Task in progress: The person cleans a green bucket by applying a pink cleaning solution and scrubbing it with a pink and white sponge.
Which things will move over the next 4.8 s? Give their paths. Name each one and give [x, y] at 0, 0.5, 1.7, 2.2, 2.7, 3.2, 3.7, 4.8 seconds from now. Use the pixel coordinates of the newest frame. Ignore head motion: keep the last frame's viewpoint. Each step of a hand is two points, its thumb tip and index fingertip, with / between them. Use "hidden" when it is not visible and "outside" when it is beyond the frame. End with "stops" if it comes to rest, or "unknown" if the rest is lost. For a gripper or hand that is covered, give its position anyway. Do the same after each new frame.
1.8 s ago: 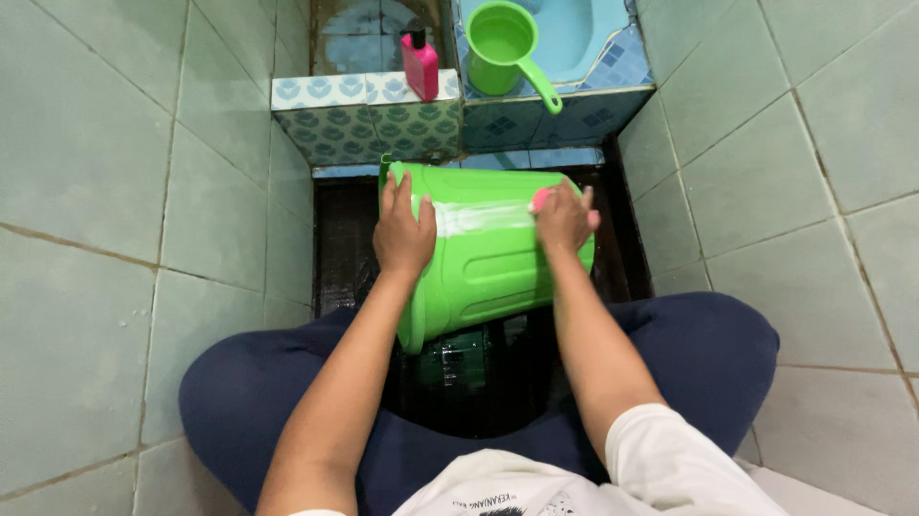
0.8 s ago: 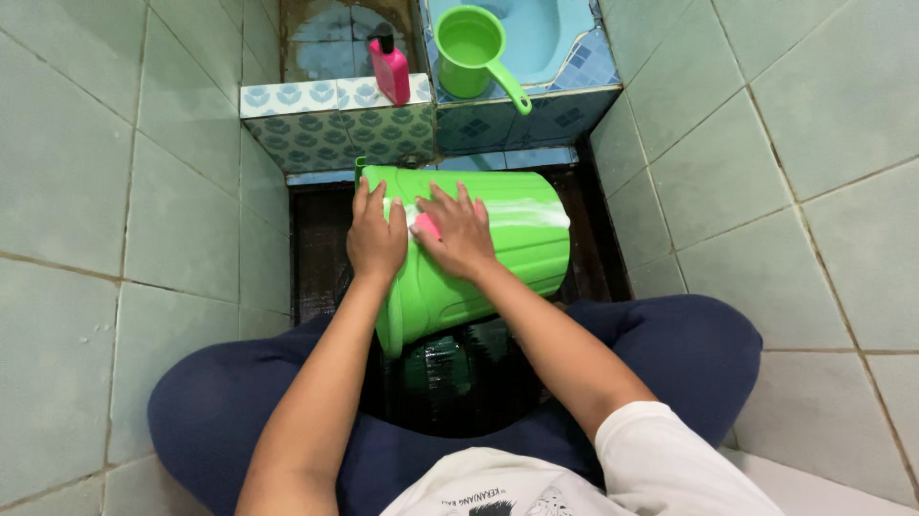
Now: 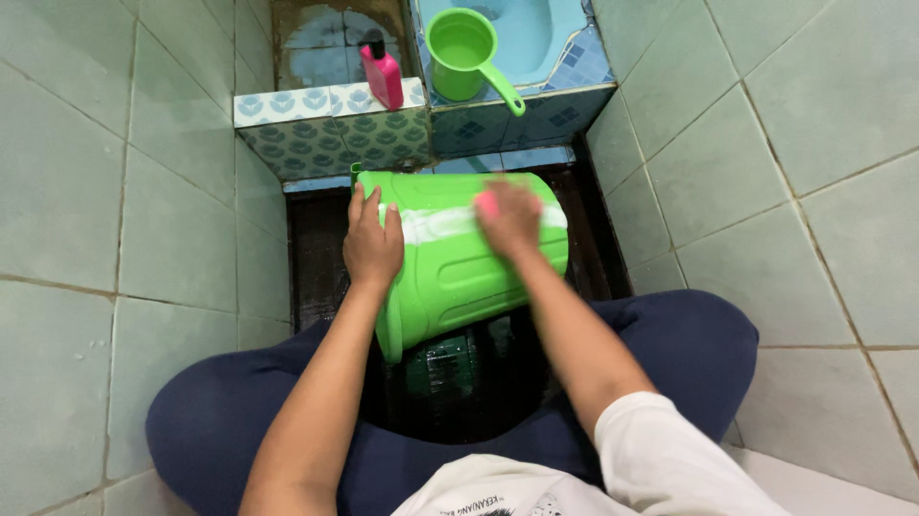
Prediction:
pink and white sponge: [504, 206] [455, 218] [457, 216] [542, 206] [538, 202] [456, 220] [479, 211] [555, 197]
right hand: [475, 204]/[485, 181] [424, 232]/[431, 203] [427, 219]/[436, 193] [522, 193]/[530, 185] [520, 193]/[524, 177] [434, 219]/[431, 207] [457, 208]/[451, 202] [541, 179]/[541, 168]

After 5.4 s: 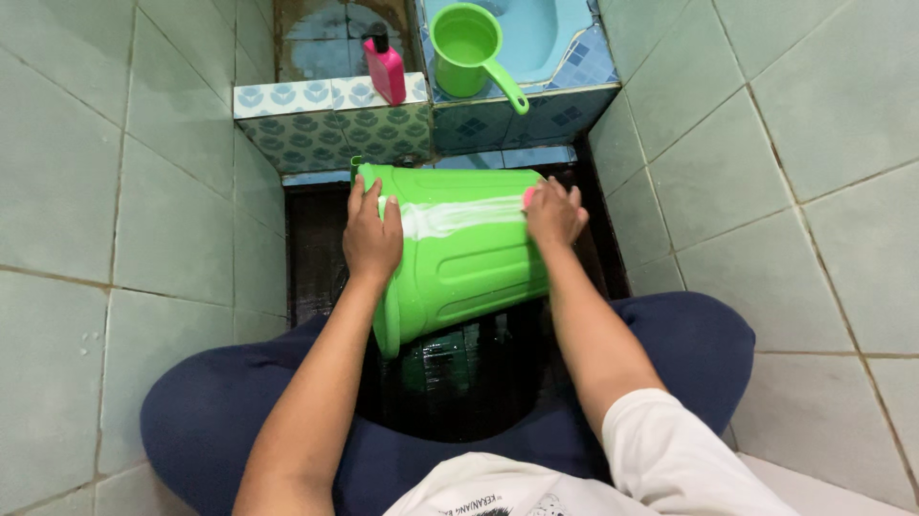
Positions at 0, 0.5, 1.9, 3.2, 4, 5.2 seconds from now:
pink and white sponge: [553, 205] [497, 213] [543, 209] [562, 201] [482, 205] [488, 206]
right hand: [530, 198]/[534, 185] [481, 204]/[477, 185] [528, 196]/[526, 186] [534, 200]/[539, 173] [468, 190]/[474, 174] [477, 189]/[477, 181]

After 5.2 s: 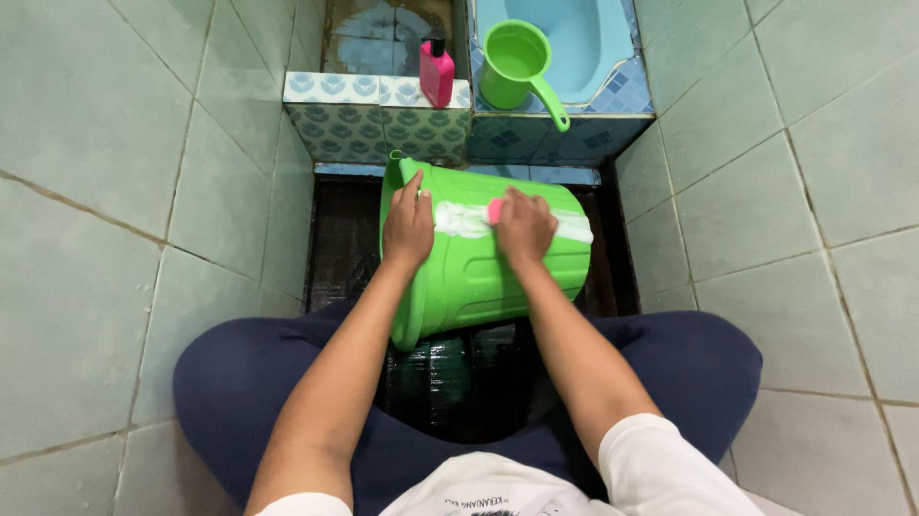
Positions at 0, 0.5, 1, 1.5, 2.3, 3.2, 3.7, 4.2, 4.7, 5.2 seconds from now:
pink and white sponge: [518, 214] [487, 212] [462, 206] [471, 210] [490, 218] [582, 216] [500, 217] [478, 222] [571, 215] [552, 219]
right hand: [510, 196]/[509, 188] [471, 196]/[469, 186] [443, 192]/[444, 178] [456, 196]/[456, 182] [473, 206]/[472, 194] [563, 202]/[568, 191] [487, 203]/[483, 191] [457, 213]/[458, 200] [542, 199]/[558, 187] [524, 204]/[541, 190]

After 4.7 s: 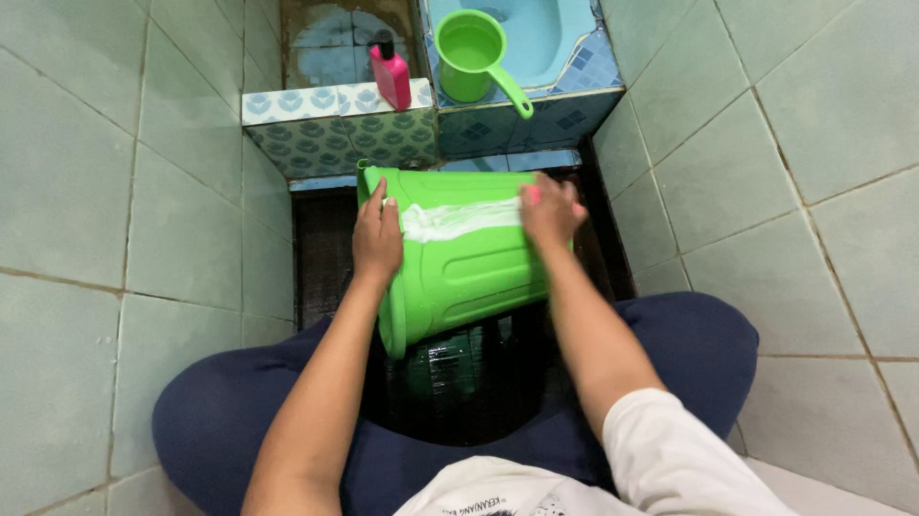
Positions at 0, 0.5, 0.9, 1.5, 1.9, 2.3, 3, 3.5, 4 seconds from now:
pink and white sponge: [553, 202] [534, 208] [469, 218] [514, 222] [532, 220] [464, 236] [487, 238] [546, 230] [562, 228]
left hand: [389, 201]/[382, 180] [396, 205]/[381, 183] [396, 218]/[392, 210] [400, 234]/[370, 195] [401, 229]/[373, 196] [399, 222]/[373, 192] stops
right hand: [522, 189]/[537, 175] [504, 196]/[520, 180] [437, 216]/[448, 192] [484, 210]/[497, 196] [501, 207]/[517, 191] [433, 235]/[445, 209] [458, 240]/[469, 216] [513, 227]/[526, 207] [533, 219]/[544, 201]

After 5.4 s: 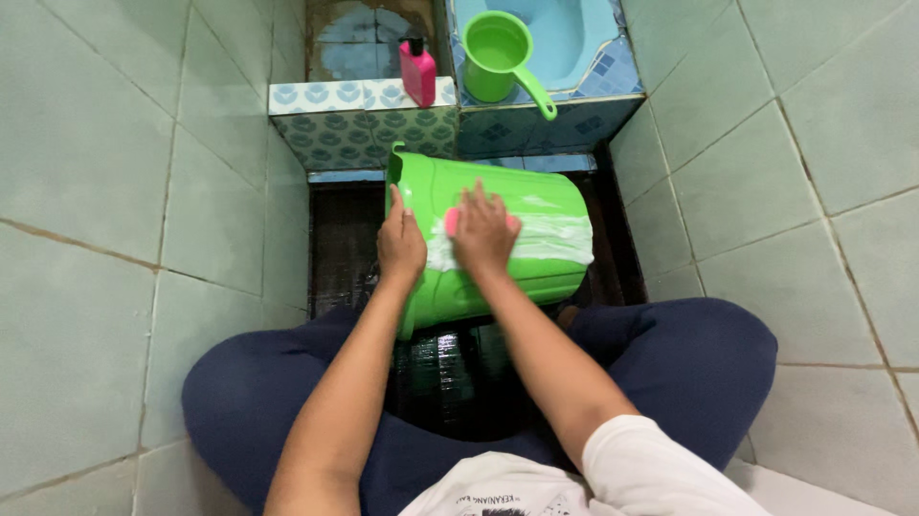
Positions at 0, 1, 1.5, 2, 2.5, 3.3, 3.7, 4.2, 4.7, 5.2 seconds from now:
pink and white sponge: [481, 224] [520, 218] [478, 223] [467, 235] [467, 244] [469, 220] [474, 231] [478, 222] [458, 216] [455, 215]
right hand: [460, 213]/[466, 192] [503, 199]/[505, 187] [455, 207]/[455, 195] [444, 221]/[444, 204] [446, 233]/[443, 214] [450, 204]/[452, 191] [449, 220]/[450, 204] [462, 208]/[462, 197] [438, 207]/[439, 193] [439, 202]/[441, 190]

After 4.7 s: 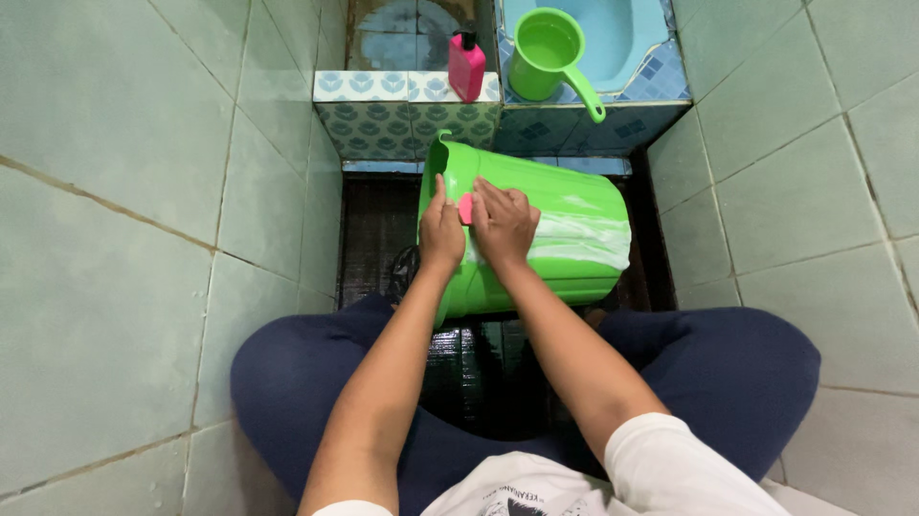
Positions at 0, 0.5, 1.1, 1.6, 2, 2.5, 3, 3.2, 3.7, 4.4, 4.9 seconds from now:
pink and white sponge: [494, 212] [491, 211] [492, 210] [525, 220] [538, 223] [497, 217] [503, 213] [525, 221] [501, 209] [504, 225] [501, 239]
right hand: [475, 202]/[476, 188] [477, 196]/[479, 185] [478, 198]/[481, 184] [509, 204]/[512, 192] [524, 208]/[526, 198] [484, 202]/[485, 190] [491, 199]/[491, 189] [513, 203]/[511, 196] [484, 197]/[485, 185] [485, 214]/[486, 200] [479, 231]/[481, 213]

